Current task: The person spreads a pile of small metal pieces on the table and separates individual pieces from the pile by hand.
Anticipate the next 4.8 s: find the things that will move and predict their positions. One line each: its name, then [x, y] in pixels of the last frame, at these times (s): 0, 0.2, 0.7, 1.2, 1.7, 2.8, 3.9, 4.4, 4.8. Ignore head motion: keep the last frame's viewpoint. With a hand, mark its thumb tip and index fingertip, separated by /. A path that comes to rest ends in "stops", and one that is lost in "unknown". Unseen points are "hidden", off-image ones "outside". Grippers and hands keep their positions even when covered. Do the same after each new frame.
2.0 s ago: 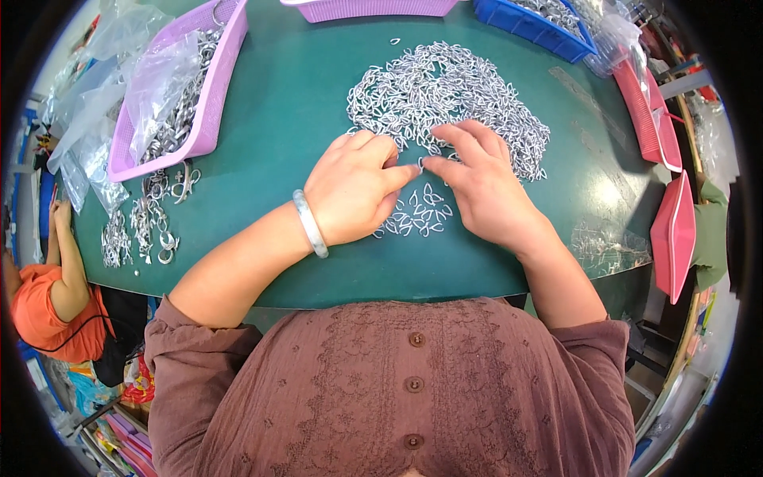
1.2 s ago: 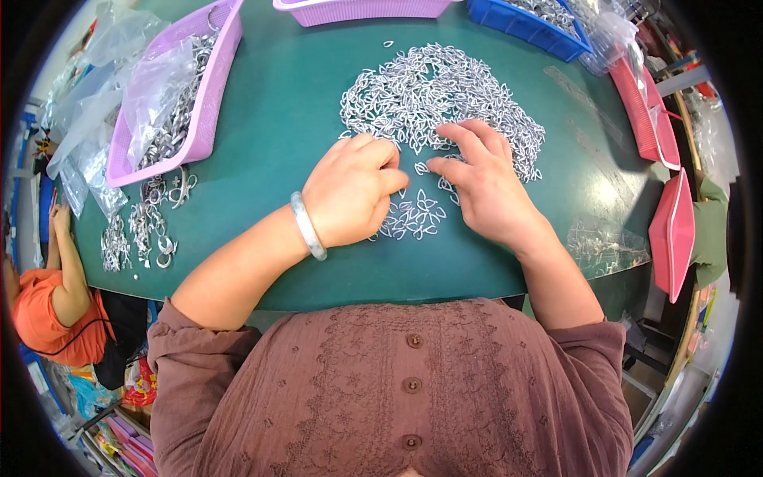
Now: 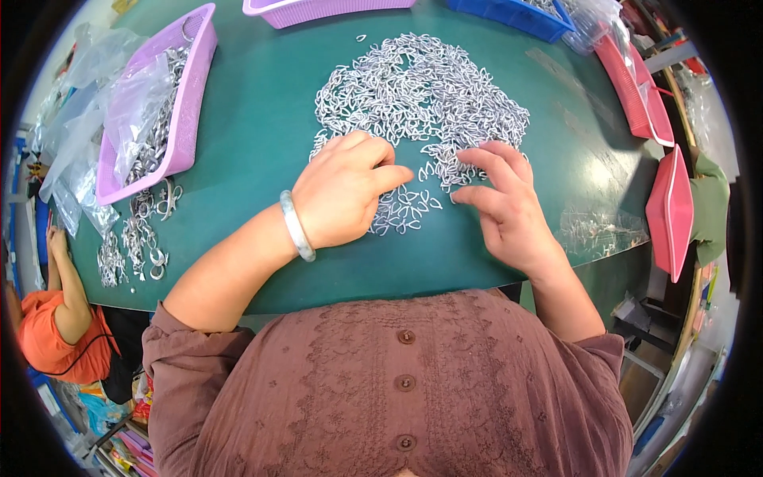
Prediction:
small silver metal loop: hidden hidden hidden hidden hidden [451, 212] [503, 167] [501, 166] [494, 170]
left hand: [370, 187]/[405, 179] [382, 185]/[417, 177] [389, 180]/[423, 172] [388, 177]/[420, 166] [386, 178]/[417, 173] [382, 190]/[413, 186] stops
right hand: [478, 206]/[460, 196] [472, 219]/[452, 210] [476, 217]/[454, 198] [468, 210]/[460, 201] [448, 197]/[450, 191] [457, 217]/[456, 210] [500, 169]/[497, 166] [498, 170]/[496, 169] [493, 176]/[492, 175]

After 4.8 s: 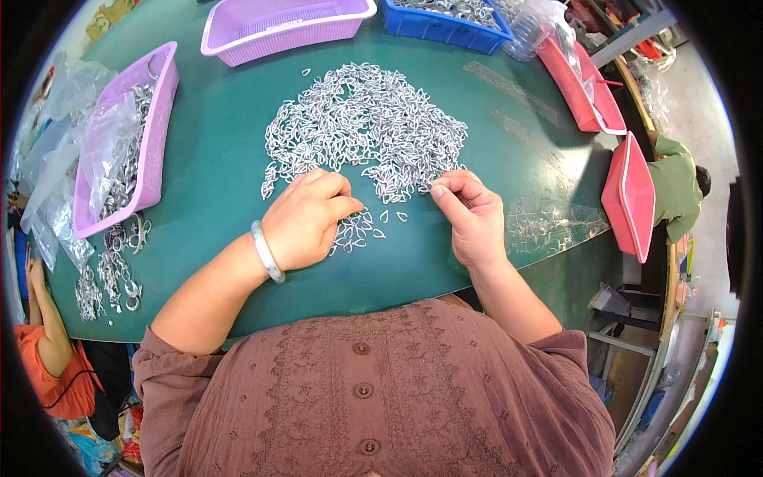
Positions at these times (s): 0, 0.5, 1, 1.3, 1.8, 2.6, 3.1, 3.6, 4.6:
small silver metal loop: [430, 184] [396, 232] [397, 235] [397, 235] [397, 235] [397, 235] [397, 235] [397, 235] hidden
small silver metal loop: hidden hidden hidden [405, 209] [416, 205] [414, 213] [413, 225] [411, 223] [396, 214]
left hand: [329, 215]/[357, 209] [336, 220]/[366, 216] [349, 228]/[380, 226] [347, 215]/[374, 207] [348, 212]/[376, 206] [346, 214]/[374, 204] [347, 215]/[375, 205] [371, 223]/[390, 210] [381, 206]/[384, 212]
right hand: [433, 189]/[432, 188] [406, 235]/[406, 229] [408, 206]/[409, 199] [413, 208]/[415, 207] [433, 207]/[431, 205] [416, 219]/[416, 208] [429, 218]/[425, 211] [414, 228]/[415, 223] [403, 216]/[400, 220]

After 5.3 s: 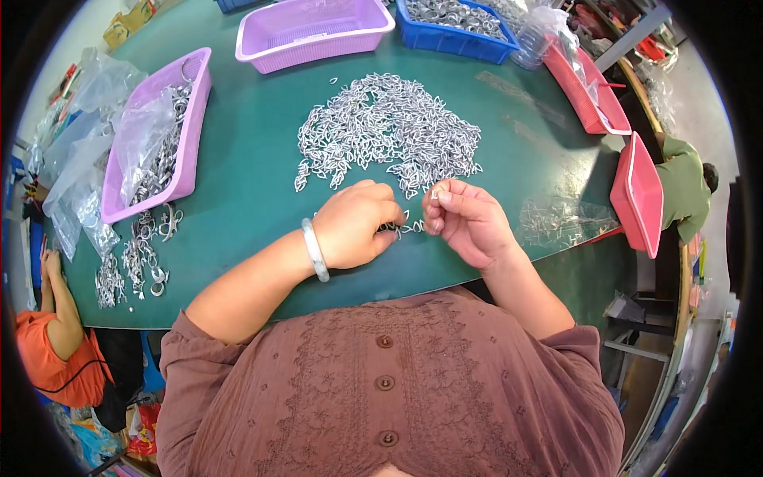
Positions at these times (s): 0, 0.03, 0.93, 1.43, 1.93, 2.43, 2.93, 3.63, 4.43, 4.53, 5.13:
small silver metal loop: [435, 196] [435, 196] [417, 194] [418, 199] [419, 208] [430, 220] [429, 222] [429, 222] hidden hidden hidden
left hand: [387, 233]/[397, 225] [389, 231]/[399, 223] [408, 200]/[412, 201] [408, 194]/[416, 194] [407, 198]/[417, 203] [394, 202]/[402, 195] [392, 215]/[404, 210] [389, 203]/[398, 192] [381, 209]/[389, 201] stops
right hand: [441, 190]/[437, 196] [441, 190]/[437, 196] [423, 192]/[418, 197] [427, 201]/[429, 193] [430, 220]/[429, 203] [443, 227]/[437, 216] [436, 213]/[430, 200] [424, 206]/[419, 195] [434, 206]/[433, 198] stops

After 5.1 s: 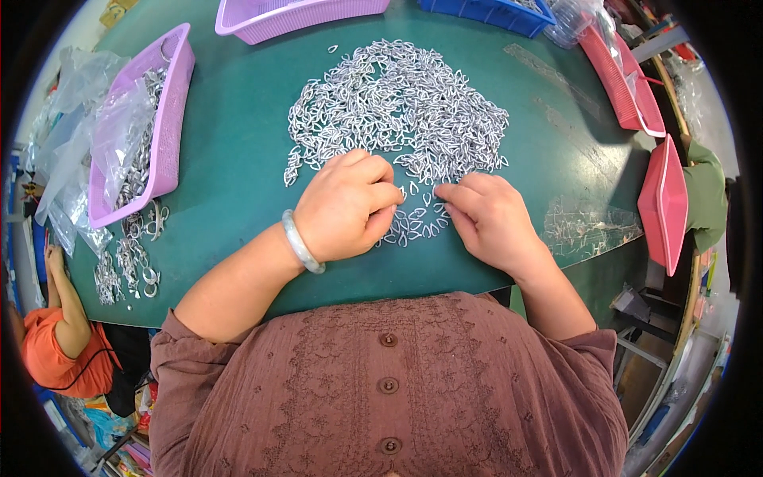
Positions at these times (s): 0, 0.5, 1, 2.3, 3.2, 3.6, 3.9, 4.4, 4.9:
left hand: [385, 209]/[399, 198] [390, 195]/[409, 177] [387, 197]/[396, 187] [386, 196]/[403, 178] [373, 191]/[388, 181] [374, 191]/[395, 178] [375, 177]/[393, 166] [371, 184]/[390, 176] [373, 184]/[399, 173]
right hand: [451, 206]/[441, 195] [446, 206]/[435, 193] [448, 200]/[441, 191] [435, 195]/[423, 182] [432, 194]/[421, 179] [430, 195]/[421, 183] [434, 188]/[423, 175] [434, 195]/[423, 182] [441, 185]/[429, 167]

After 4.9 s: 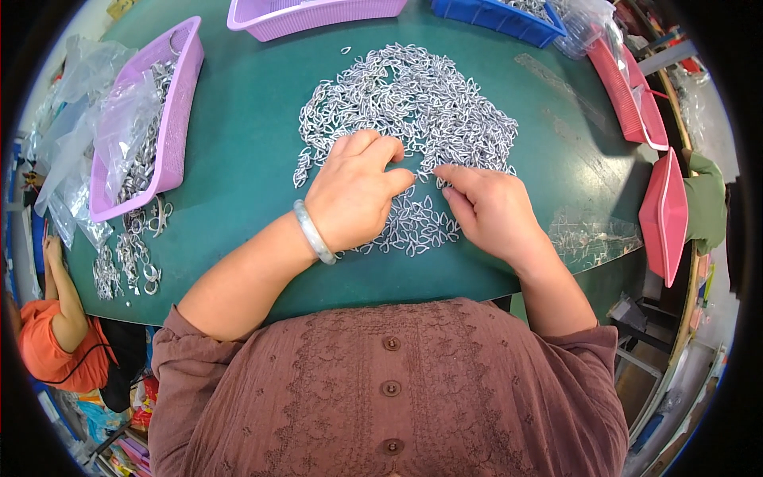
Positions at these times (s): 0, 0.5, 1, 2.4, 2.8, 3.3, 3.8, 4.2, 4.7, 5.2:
left hand: [382, 188]/[409, 178] [378, 188]/[404, 183] [379, 192]/[403, 184] [376, 196]/[401, 197] [376, 189]/[401, 187] [385, 198]/[410, 194] [394, 202]/[419, 196] [390, 203]/[414, 197] [387, 204]/[414, 198] [389, 198]/[419, 191]
right hand: [449, 192]/[439, 173] [440, 198]/[428, 182] [442, 198]/[431, 189] [455, 183]/[439, 163] [443, 212]/[425, 194] [452, 211]/[438, 193] [448, 219]/[435, 208] [450, 215]/[438, 203] [448, 215]/[434, 197] [467, 198]/[455, 179]

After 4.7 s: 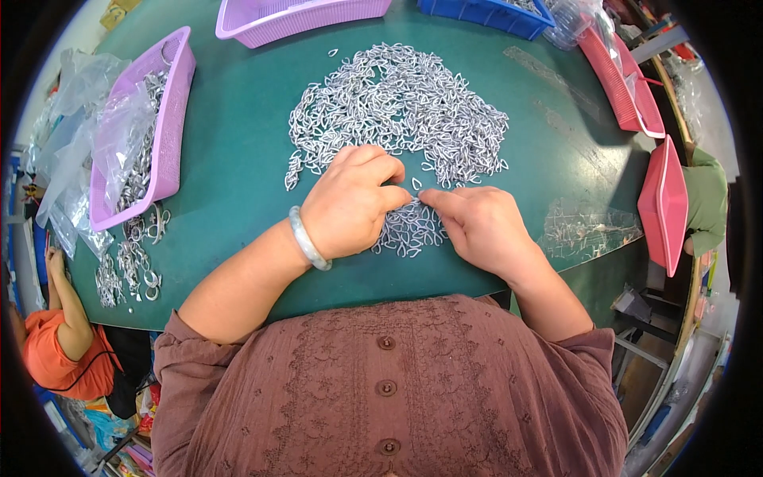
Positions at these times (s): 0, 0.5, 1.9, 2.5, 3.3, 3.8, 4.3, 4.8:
small silver metal loop: hidden hidden hidden hidden [424, 192] [428, 187] [430, 179] [414, 159]
left hand: [379, 203]/[406, 196] [381, 198]/[410, 189] [381, 193]/[406, 190] [382, 190]/[410, 188] [383, 196]/[410, 194] [403, 191]/[420, 178] [423, 185]/[422, 185] [400, 153]/[409, 163]
right hand: [441, 211]/[426, 194] [460, 194]/[446, 176] [452, 206]/[435, 192] [451, 200]/[436, 190] [435, 195]/[438, 192] [437, 185]/[440, 186] [433, 177]/[432, 180] [432, 193]/[431, 189]

